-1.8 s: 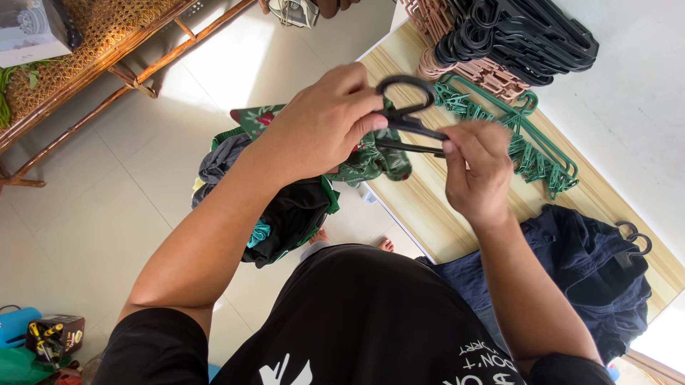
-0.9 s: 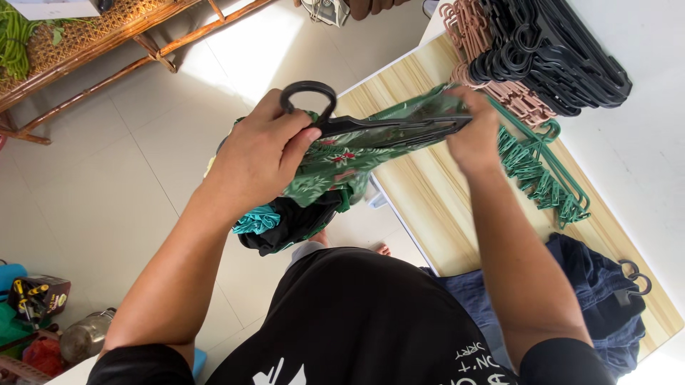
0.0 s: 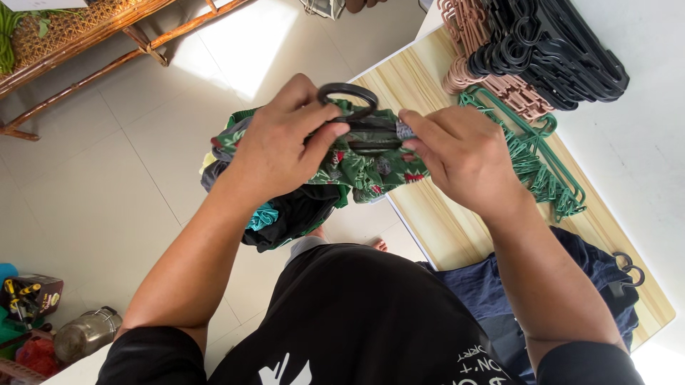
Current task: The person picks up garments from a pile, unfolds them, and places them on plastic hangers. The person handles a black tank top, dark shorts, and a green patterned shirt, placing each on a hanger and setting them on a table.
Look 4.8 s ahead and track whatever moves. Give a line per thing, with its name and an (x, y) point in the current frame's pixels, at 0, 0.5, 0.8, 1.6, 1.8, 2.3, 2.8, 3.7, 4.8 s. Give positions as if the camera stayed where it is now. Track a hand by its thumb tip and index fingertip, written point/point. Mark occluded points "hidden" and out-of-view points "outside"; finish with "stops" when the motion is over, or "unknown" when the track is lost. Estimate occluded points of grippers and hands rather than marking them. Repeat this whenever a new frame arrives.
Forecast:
green patterned shirt: (369, 163) (371, 146) (375, 124) (422, 151) (434, 156) (453, 160) (536, 258) outside (555, 348)
black plastic hanger: (359, 122) (403, 101) (446, 67) (444, 91) (438, 79) (451, 95) (684, 298) outside (642, 298)
left hand: (341, 128)/(335, 114) (311, 104)/(314, 65) (321, 99)/(292, 48) (382, 101)/(376, 65) (396, 88)/(381, 74) (405, 101)/(386, 83) (509, 181)/(503, 157) (646, 336)/(643, 334) (512, 260)/(517, 248)
right hand: (412, 144)/(412, 114) (450, 125)/(457, 114) (491, 107)/(499, 96) (506, 124)/(515, 114) (530, 132)/(532, 124) (547, 168)/(569, 153) (650, 384)/outside outside (642, 350)/(669, 355)

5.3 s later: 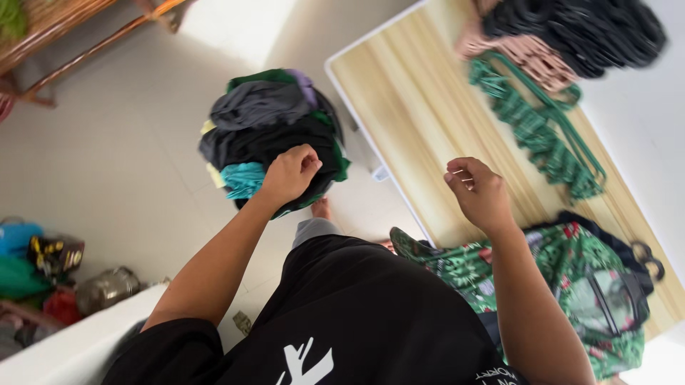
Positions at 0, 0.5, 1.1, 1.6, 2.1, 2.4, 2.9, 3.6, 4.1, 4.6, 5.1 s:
dark gray garment: (259, 105) (259, 105) (281, 156) (313, 129) (320, 127) (327, 136) (320, 131) (279, 122) (277, 128) (306, 150) (282, 123)
left hand: (319, 165)/(313, 163) (233, 156)/(224, 143) (297, 168)/(287, 161) (289, 180)/(252, 139) (219, 123)/(231, 105) (251, 139)/(226, 113) (272, 144)/(280, 137) (252, 98)/(264, 91) (236, 104)/(245, 94) (295, 134)/(296, 124) (261, 89)/(272, 76)
right hand: (450, 174)/(453, 166) (324, 166)/(326, 156) (288, 161)/(291, 149) (280, 96)/(289, 113) (338, 145)/(341, 127) (340, 104)/(336, 103) (294, 134)/(288, 114) (259, 191)/(268, 157) (270, 150)/(275, 142) (263, 149)/(257, 132) (260, 178)/(250, 145)

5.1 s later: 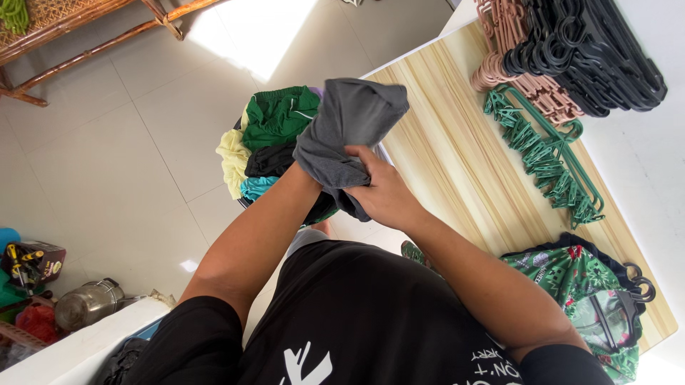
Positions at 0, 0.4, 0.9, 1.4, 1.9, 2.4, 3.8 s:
dark gray garment: (345, 130) (363, 155) (350, 122) (347, 127) (386, 144) (344, 102) (339, 130)
left hand: (371, 105)/(382, 96) (375, 133)/(381, 127) (286, 56)/(298, 44) (238, 65)/(196, 44) (378, 124)/(370, 104) (317, 80)/(300, 62) (339, 115)/(351, 107)
right hand: (341, 185)/(343, 150) (382, 142)/(385, 127) (419, 142)/(416, 148) (438, 140)/(420, 135) (395, 125)/(411, 86) (409, 139)/(404, 125) (341, 168)/(349, 159)

